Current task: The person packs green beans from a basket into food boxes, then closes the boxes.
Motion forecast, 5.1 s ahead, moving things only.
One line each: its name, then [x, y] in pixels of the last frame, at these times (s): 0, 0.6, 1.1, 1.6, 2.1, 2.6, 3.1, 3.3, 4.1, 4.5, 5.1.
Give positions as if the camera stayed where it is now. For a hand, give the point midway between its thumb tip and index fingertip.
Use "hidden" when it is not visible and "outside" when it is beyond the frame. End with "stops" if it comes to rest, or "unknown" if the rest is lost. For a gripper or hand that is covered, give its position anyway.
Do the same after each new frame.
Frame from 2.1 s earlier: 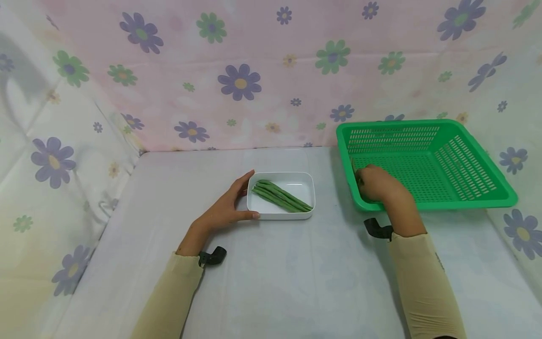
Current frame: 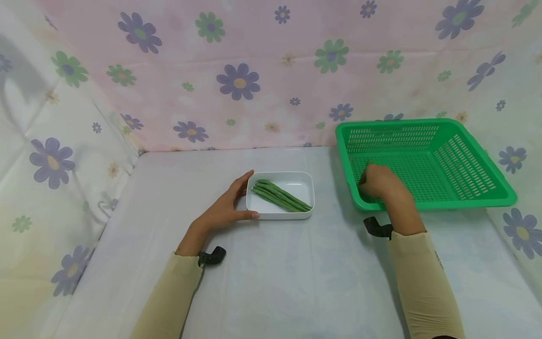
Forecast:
green bean: [365, 175] [363, 172] [367, 160] [354, 158] [326, 160] [294, 178] [281, 189] [279, 190] [277, 193] stops
right hand: [354, 185] [361, 177] [363, 165] [352, 165] [332, 172] [305, 187] [294, 199] [291, 199] [286, 200] [283, 200] [279, 200]

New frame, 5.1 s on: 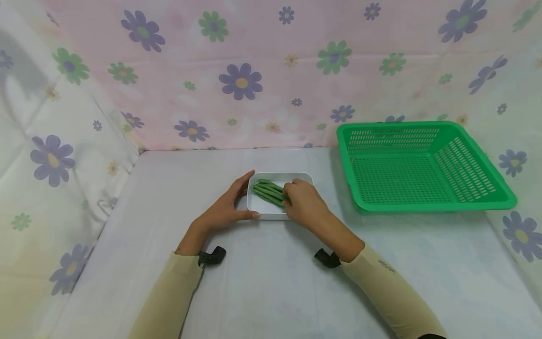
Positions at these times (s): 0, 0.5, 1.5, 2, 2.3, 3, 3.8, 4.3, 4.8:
right hand: [280, 200] [296, 185] [357, 157] [354, 171] [354, 176] [353, 182] [352, 182] [359, 177] [366, 170]

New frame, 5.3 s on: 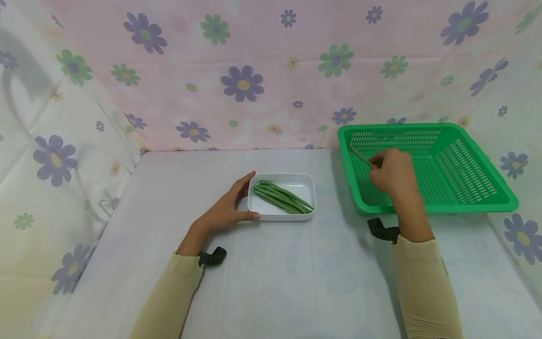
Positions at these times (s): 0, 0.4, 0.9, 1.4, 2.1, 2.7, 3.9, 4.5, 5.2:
green bean: [368, 162] [350, 155] [303, 169] [282, 187] [280, 192] [281, 193] hidden hidden hidden
left hand: [252, 195] [252, 195] [251, 194] [251, 195] [252, 195] [251, 195] [241, 155] [245, 157] [243, 150]
right hand: [365, 164] [355, 161] [313, 176] [288, 192] [283, 196] [291, 171] [311, 154] [305, 154] [310, 151]

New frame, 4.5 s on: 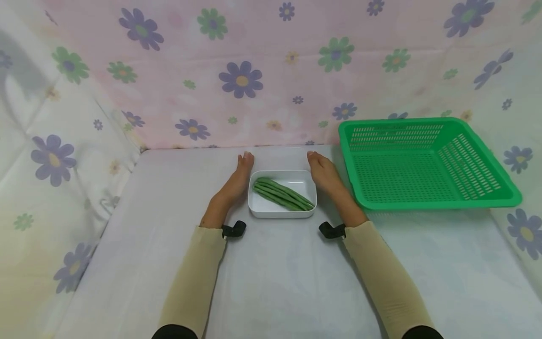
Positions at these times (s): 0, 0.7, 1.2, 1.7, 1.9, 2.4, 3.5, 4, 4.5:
clear plastic lid: [281, 158] [282, 155] [281, 145] [279, 144] [280, 146] [283, 152] [280, 179] [280, 189] [282, 190]
left hand: [245, 154] [242, 148] [242, 143] [241, 146] [241, 147] [243, 148] [239, 174] [243, 181] [244, 183]
right hand: [305, 151] [311, 148] [310, 144] [308, 149] [308, 148] [312, 146] [308, 174] [309, 181] [309, 184]

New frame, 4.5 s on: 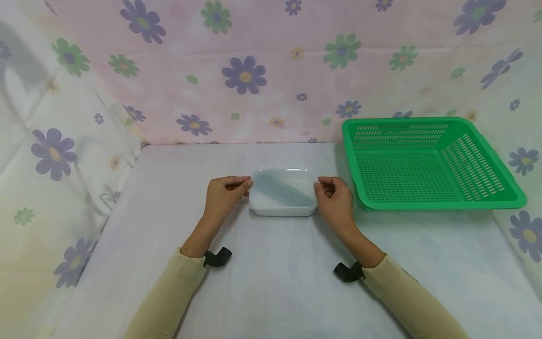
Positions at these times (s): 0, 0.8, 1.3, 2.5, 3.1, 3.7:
left hand: [246, 181] [247, 182] [257, 179] [262, 185] [269, 186] [270, 186]
right hand: [312, 182] [311, 184] [304, 176] [295, 188] [288, 188] [288, 188]

